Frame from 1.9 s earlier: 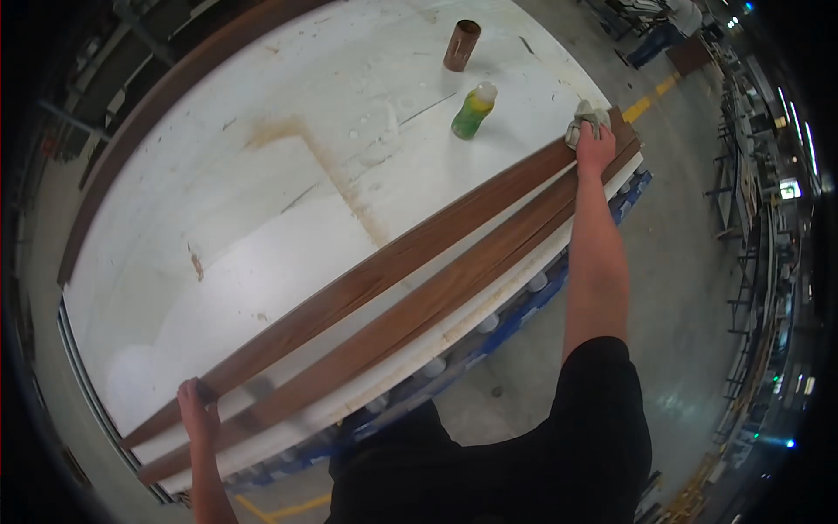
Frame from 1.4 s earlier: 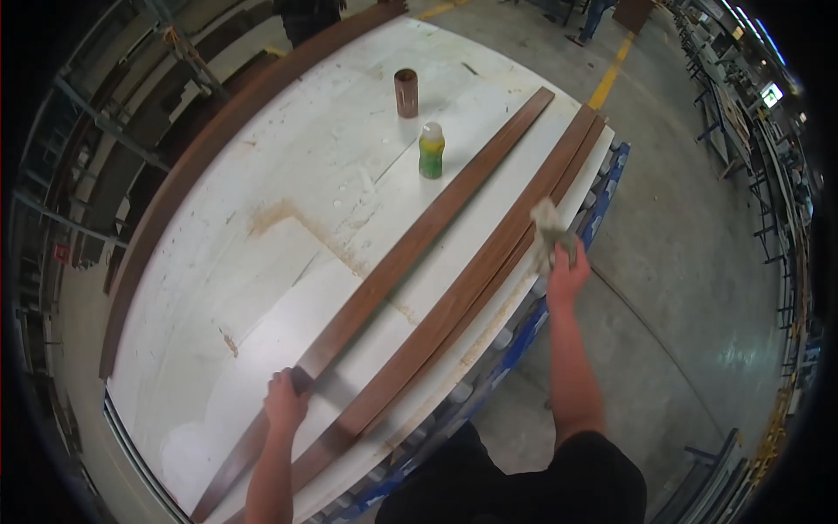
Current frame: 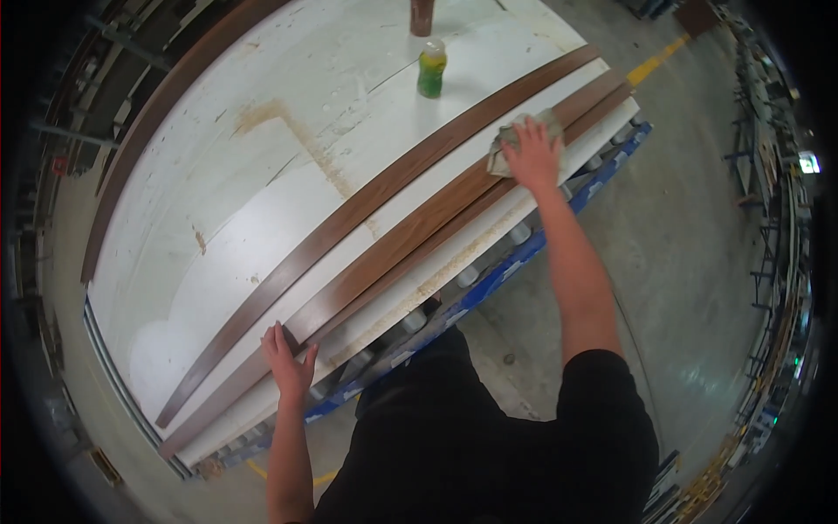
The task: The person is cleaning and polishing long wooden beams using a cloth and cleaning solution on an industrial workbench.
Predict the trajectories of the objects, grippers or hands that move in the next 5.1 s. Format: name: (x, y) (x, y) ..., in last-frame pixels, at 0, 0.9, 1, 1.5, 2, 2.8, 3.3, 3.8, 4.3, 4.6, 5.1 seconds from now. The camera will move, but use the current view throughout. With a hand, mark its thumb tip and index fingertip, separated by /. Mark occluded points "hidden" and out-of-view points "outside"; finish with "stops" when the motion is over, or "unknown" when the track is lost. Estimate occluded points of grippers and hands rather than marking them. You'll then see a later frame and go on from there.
grey-green cleaning cloth: (521, 144) (530, 142) (485, 178) (560, 113) (564, 111) (529, 147) (500, 170) (516, 150) (313, 320) (455, 205) (318, 311)
long brown wooden beam: (364, 272) (383, 268) (380, 271) (388, 269) (390, 269) (386, 295) (369, 313) (329, 319) stops
left hand: (314, 347)/(279, 322) (297, 362)/(275, 336) (294, 365)/(272, 341) (296, 365)/(274, 339) (297, 366)/(275, 340) (295, 378)/(273, 354) (299, 376)/(277, 349) (400, 287)/(370, 259) (278, 380)/(251, 358) (253, 397)/(225, 379) (303, 362)/(268, 340)
right hand: (502, 147)/(511, 127) (508, 149)/(513, 127) (456, 198)/(457, 169) (540, 113)/(553, 99) (550, 109)/(564, 96) (515, 171)/(510, 143) (488, 180)/(485, 152) (513, 156)/(514, 135) (313, 352)/(290, 324) (446, 227)/(440, 194) (323, 339)/(298, 316)

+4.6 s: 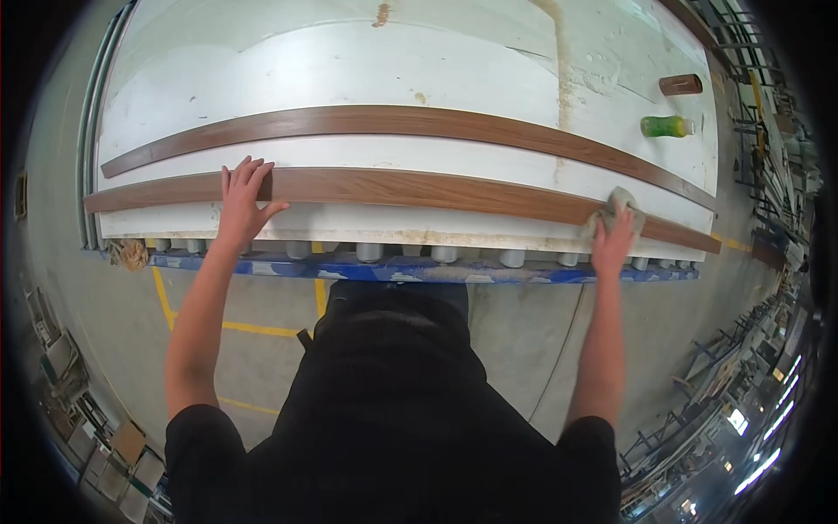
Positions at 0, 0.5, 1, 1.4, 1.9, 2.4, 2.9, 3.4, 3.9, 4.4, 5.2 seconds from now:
grey-green cleaning cloth: (617, 214) (470, 184) (384, 177) (510, 181) (234, 168) (213, 168) (124, 193) (126, 197) (238, 181) (489, 190) (208, 189)
long brown wooden beam: (439, 191) (439, 191) (439, 191) (439, 191) (439, 191) (439, 191) (439, 191) (439, 191) (439, 191) (318, 193) (222, 191)
left hand: (284, 206)/(270, 162) (397, 213)/(385, 163) (301, 206)/(280, 156) (223, 217)/(178, 198) (212, 225)/(192, 199) (280, 233)/(280, 216) (283, 215)/(287, 202) (273, 218)/(274, 207) (257, 259)/(254, 234) (193, 218)/(178, 210) (195, 230)/(179, 211)
right hand: (596, 219)/(615, 197) (438, 208)/(443, 170) (351, 208)/(352, 160) (492, 220)/(490, 173) (257, 197)/(224, 174) (236, 187)/(208, 173) (140, 198)/(120, 194) (143, 204)/(122, 196) (269, 202)/(231, 187) (496, 229)/(480, 193) (230, 214)/(202, 200)

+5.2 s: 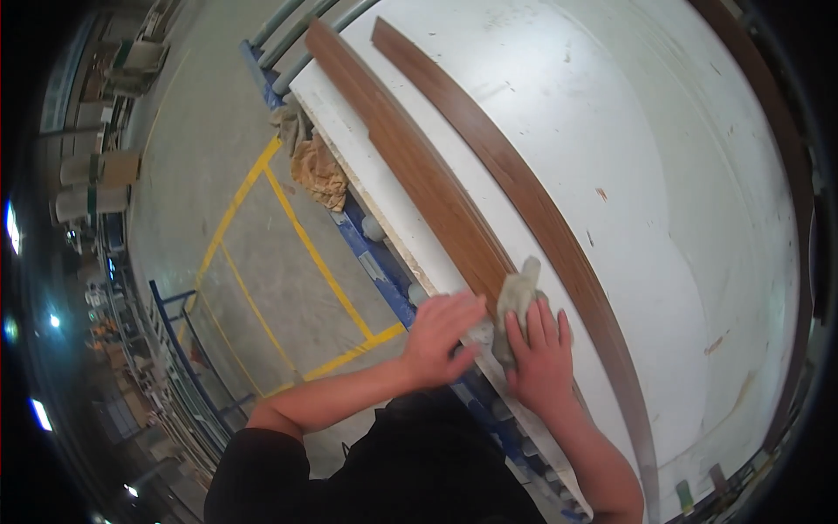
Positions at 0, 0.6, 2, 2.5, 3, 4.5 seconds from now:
grey-green cleaning cloth: (519, 304) (377, 106) (592, 497) (616, 494) (644, 470) (606, 463)
long brown wooden beam: (537, 347) (537, 347) (599, 470) (610, 445) (643, 418) (523, 242)
left hand: (473, 339)/(482, 304) (521, 390)/(540, 365) (540, 414)/(575, 405) (478, 251)/(506, 244) (558, 269)/(595, 255) (552, 407)/(584, 395)
right hand: (514, 363)/(509, 317) (384, 151)/(374, 99) (607, 509)/(604, 497) (628, 505)/(631, 497) (658, 479)/(661, 473) (593, 453)/(608, 452)

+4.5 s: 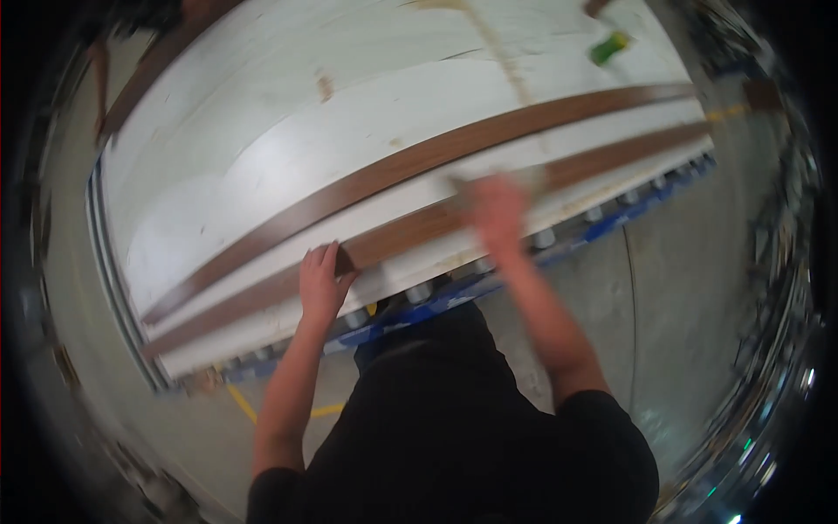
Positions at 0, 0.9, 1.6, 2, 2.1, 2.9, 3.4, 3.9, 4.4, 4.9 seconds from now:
grey-green cleaning cloth: (495, 194) (309, 272) (149, 337) (169, 332) (166, 335) (228, 299) (435, 216) (607, 157) (568, 163) (603, 150)
long brown wooden beam: (419, 228) (419, 228) (419, 228) (419, 228) (419, 228) (419, 228) (419, 228) (408, 230) (398, 233) (410, 226)
left hand: (352, 273)/(335, 243) (219, 341)/(205, 342) (228, 290)/(209, 284) (235, 292)/(216, 285) (231, 293)/(214, 286) (224, 343)/(209, 340) (391, 271)/(368, 225) (279, 312)/(257, 280) (423, 250)/(417, 210) (419, 249)/(415, 208)
right hand: (470, 214)/(473, 193) (326, 280)/(292, 276) (155, 338)/(146, 341) (176, 326)/(164, 334) (172, 330)/(161, 336) (252, 307)/(226, 313) (402, 258)/(394, 218) (585, 164)/(591, 143) (546, 179)/(552, 158) (579, 168)/(584, 143)

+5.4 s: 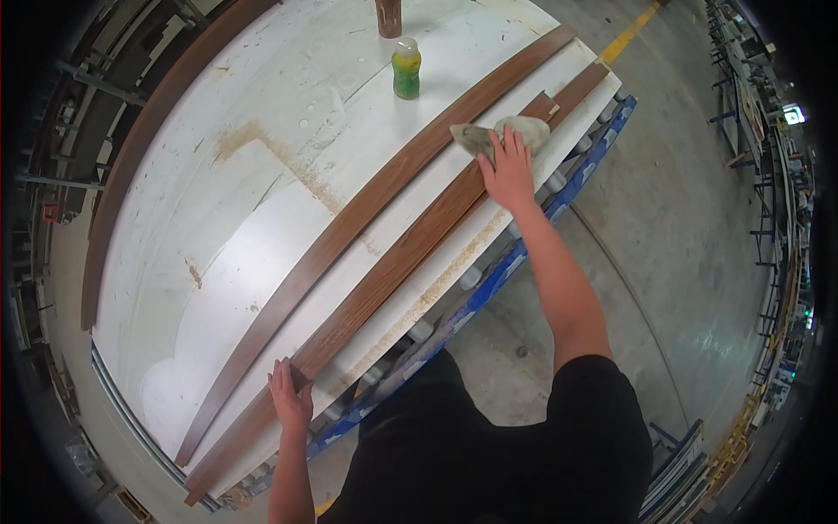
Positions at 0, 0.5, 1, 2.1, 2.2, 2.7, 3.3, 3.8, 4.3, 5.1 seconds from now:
grey-green cleaning cloth: (503, 138) (514, 125) (590, 111) (559, 119) (558, 121) (561, 116) (564, 120) hidden hidden hidden
long brown wooden beam: (333, 337) (332, 323) (388, 270) stops
left hand: (308, 385)/(286, 360) (307, 385)/(283, 358) (429, 254)/(396, 226) (534, 138)/(507, 117) stops
right hand: (481, 155)/(492, 131) (499, 146)/(509, 121) (595, 126)/(590, 110) (546, 117)/(552, 117) (546, 118)/(551, 118) (546, 113)/(551, 112) (552, 115)/(553, 113) (548, 117)/(551, 117) (546, 121)/(550, 117) (568, 103)/(571, 99)

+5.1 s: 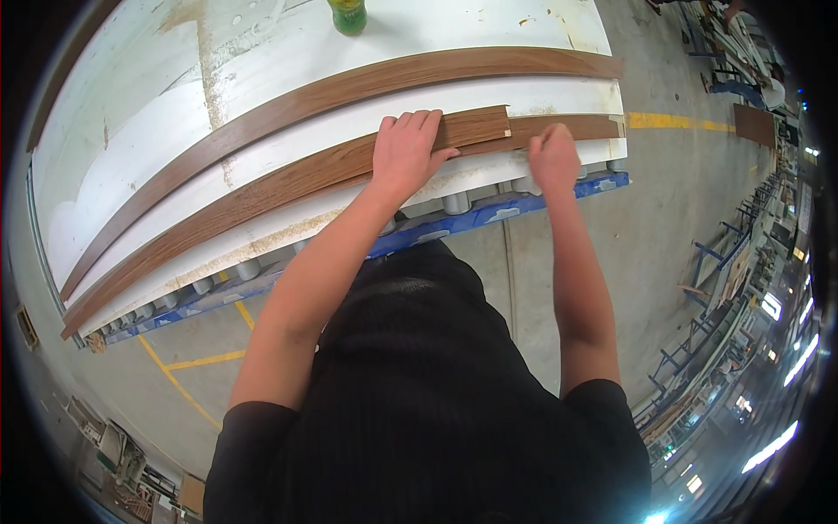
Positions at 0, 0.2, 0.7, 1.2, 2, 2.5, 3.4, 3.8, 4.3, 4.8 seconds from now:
grey-green cleaning cloth: hidden (533, 168) (535, 188) (537, 205) (536, 234) (505, 224) (510, 214) (507, 165) (527, 171) (516, 107)
long brown wooden beam: (224, 212) (224, 212) (224, 212) (225, 209) (253, 200) (237, 211) (236, 209) (169, 255) (171, 249) (132, 257)
small piece of beige tape: (507, 132) (507, 132) (508, 134) (558, 162) (567, 207) (535, 204) hidden hidden hidden hidden
left hand: (454, 152)/(438, 116) (452, 154)/(438, 112) (448, 153)/(433, 114) (448, 149)/(434, 110) (442, 156)/(436, 110) (429, 156)/(422, 110) (436, 159)/(427, 116) (426, 173)/(418, 110) (143, 286)/(131, 272) (120, 287)/(105, 268)
right hand: (538, 135)/(546, 135) (538, 136)/(544, 133) (505, 134)/(510, 140) (554, 162)/(559, 168) (563, 208)/(561, 208) (532, 203)/(530, 202) (526, 170)/(545, 158) (480, 141)/(476, 107) (499, 135)/(494, 90) (518, 110)/(502, 63)

